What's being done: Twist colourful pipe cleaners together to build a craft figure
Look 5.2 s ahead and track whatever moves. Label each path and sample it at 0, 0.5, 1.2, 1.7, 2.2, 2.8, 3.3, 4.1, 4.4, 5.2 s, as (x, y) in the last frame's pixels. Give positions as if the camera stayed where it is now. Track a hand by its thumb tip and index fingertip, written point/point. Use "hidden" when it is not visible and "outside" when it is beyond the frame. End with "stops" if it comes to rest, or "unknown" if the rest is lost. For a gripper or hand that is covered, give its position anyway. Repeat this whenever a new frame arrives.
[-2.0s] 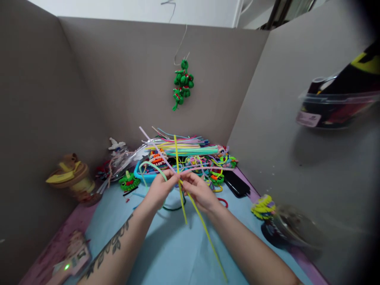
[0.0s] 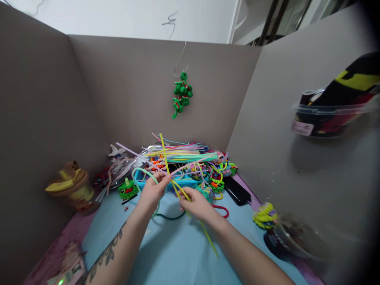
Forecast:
bundle of pastel pipe cleaners: (169, 177) (169, 176) (173, 179) (179, 187) (181, 187) (185, 190) (189, 197) (188, 193) (184, 187) (185, 196)
yellow pipe cleaner: (170, 176) (169, 168) (164, 167) (178, 156) (180, 153) (181, 158) (194, 161) (195, 160) (175, 161) (220, 140)
mint green pipe cleaner: (137, 169) (130, 168) (139, 170) (145, 174) (146, 174) (150, 175) (160, 177) (158, 178) (151, 176) (149, 172)
left hand: (172, 174)/(168, 179) (171, 175)/(170, 179) (176, 178)/(172, 183) (184, 184)/(182, 189) (186, 185)/(184, 190) (190, 190)/(187, 194) (196, 200)/(193, 202) (193, 195)/(190, 199) (188, 187)/(184, 194) (190, 197)/(187, 201)
right hand: (181, 203)/(177, 199) (179, 195)/(180, 193) (176, 197)/(180, 194) (178, 195)/(181, 196) (180, 191)/(183, 196) (191, 183)/(189, 180) (190, 184)/(192, 188) (191, 181)/(191, 183) (194, 181)/(192, 177) (206, 176)/(206, 182)

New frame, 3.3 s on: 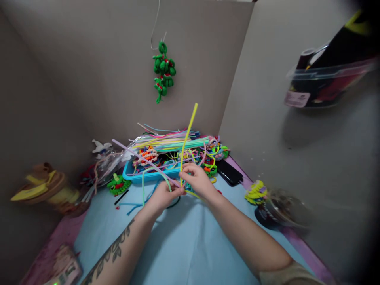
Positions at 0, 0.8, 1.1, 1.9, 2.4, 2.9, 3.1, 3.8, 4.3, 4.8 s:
bundle of pastel pipe cleaners: (180, 187) (179, 183) (174, 178) (176, 186) (164, 207) (162, 207) (165, 204) (158, 201) (159, 201) (161, 203)
yellow pipe cleaner: (183, 149) (185, 148) (164, 151) (209, 124) (177, 137) (166, 148) stops
mint green pipe cleaner: (147, 170) (145, 171) (137, 170) (134, 167) (129, 182) (121, 186) (127, 186) (123, 183) (125, 182) (130, 184)
left hand: (187, 189)/(185, 191) (184, 184)/(181, 188) (178, 177)/(175, 184) (180, 187)/(178, 191) (165, 207)/(165, 213) (160, 201)/(160, 205) (160, 206)/(161, 205) (158, 202)/(157, 204) (159, 200)/(158, 206) (161, 201)/(161, 208)
right hand: (180, 173)/(182, 177) (181, 171)/(181, 172) (184, 171)/(181, 167) (196, 164)/(196, 170) (185, 156)/(184, 160) (164, 209)/(160, 204) (166, 205)/(169, 207) (165, 197)/(164, 200) (175, 191)/(173, 194) (172, 198)/(169, 202)

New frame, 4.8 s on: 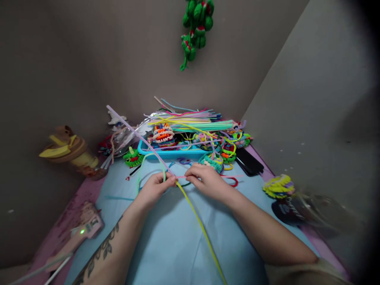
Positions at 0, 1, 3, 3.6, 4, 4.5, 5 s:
bundle of pastel pipe cleaners: (176, 180) (182, 187) (185, 121) (165, 147) (169, 153) (171, 155) (175, 153)
mint green pipe cleaner: (146, 157) (151, 160) hidden (110, 140) (117, 141) (124, 143) (125, 142)
left hand: (177, 178)/(175, 185) (185, 187)/(183, 192) (123, 152)/(123, 151) (165, 142)/(162, 142) (169, 145)/(166, 147) (175, 151)/(175, 155) (177, 150)/(178, 151)
right hand: (188, 177)/(185, 180) (181, 187)/(181, 185) (199, 123)/(190, 123) (178, 151)/(171, 151) (174, 164)/(173, 162) (173, 159)/(168, 154) (176, 155)/(176, 154)

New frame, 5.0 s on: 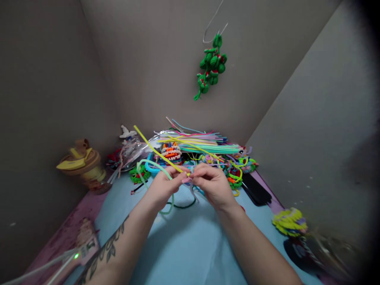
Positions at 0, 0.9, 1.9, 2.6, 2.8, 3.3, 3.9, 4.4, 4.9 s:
bundle of pastel pipe cleaners: (188, 177) (185, 166) (190, 180) (188, 180) (187, 180) (189, 184) (190, 189) (178, 179) (177, 175)
mint green pipe cleaner: (142, 161) (128, 157) (117, 205) (114, 205) (116, 194) (127, 178) (123, 184) (112, 216) (108, 214)
left hand: (190, 174)/(190, 174) (186, 170)/(180, 154) (197, 184)/(191, 196) (194, 182)/(192, 191) (195, 182)/(194, 189) (197, 185)/(194, 198) (200, 190)/(201, 193) (182, 172)/(185, 187) (179, 169)/(178, 173)
right hand: (190, 179)/(190, 178) (197, 170)/(195, 174) (197, 181)/(196, 184) (195, 178)/(197, 182) (195, 178)/(197, 183) (197, 183)/(194, 179) (195, 175)/(197, 183) (190, 177)/(183, 171) (184, 186)/(186, 189)

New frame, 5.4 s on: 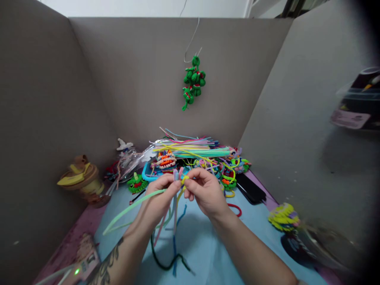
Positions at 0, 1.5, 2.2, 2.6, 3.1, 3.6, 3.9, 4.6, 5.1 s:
bundle of pastel pipe cleaners: (179, 184) (183, 191) (184, 191) (184, 183) (187, 194) (201, 169) (197, 168) (190, 177) (185, 181)
mint green pipe cleaner: (118, 217) (119, 214) (121, 228) (132, 238) (129, 206) (121, 209) (112, 207) (119, 236) outside
left hand: (182, 182)/(183, 189) (187, 187)/(189, 198) (190, 189)/(192, 193) (188, 185)/(191, 189) (190, 189)/(187, 204) (175, 187)/(176, 195) (166, 180)/(164, 190) (164, 173)/(166, 170) (184, 188)/(186, 187)
right hand: (185, 181)/(187, 181) (193, 190)/(186, 184) (194, 183)/(192, 185) (188, 174)/(187, 171) (192, 181)/(191, 179) (222, 155)/(223, 156) (221, 156)/(222, 156) (206, 163)/(207, 164) (189, 178)/(186, 172)

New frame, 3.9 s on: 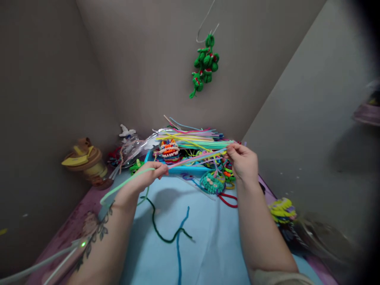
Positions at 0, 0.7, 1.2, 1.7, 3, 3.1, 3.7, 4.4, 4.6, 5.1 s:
bundle of pastel pipe cleaners: (201, 158) (194, 166) (189, 169) (190, 167) (189, 165) (189, 165) (190, 166) (189, 165) (190, 167) (190, 176)
mint green pipe cleaner: (116, 189) (123, 216) (135, 260) (132, 239) (135, 255) (133, 254) (127, 247) (123, 239) (124, 244) (124, 207)
left hand: (169, 168)/(167, 177) (168, 160)/(170, 158) (188, 176)/(189, 175) (187, 174)/(188, 178) (181, 173)/(184, 171) (182, 173)/(184, 172) (181, 176)/(183, 179) (181, 172)/(183, 177) (183, 175)/(185, 180) (189, 178)/(188, 185)
right hand: (227, 147)/(228, 147) (211, 153)/(212, 154) (194, 166)/(191, 160) (191, 171)/(193, 160) (201, 161)/(197, 163) (200, 161)/(197, 164) (201, 157)/(202, 161) (194, 165)/(186, 158) (191, 165)/(186, 163) (195, 162)/(189, 168)

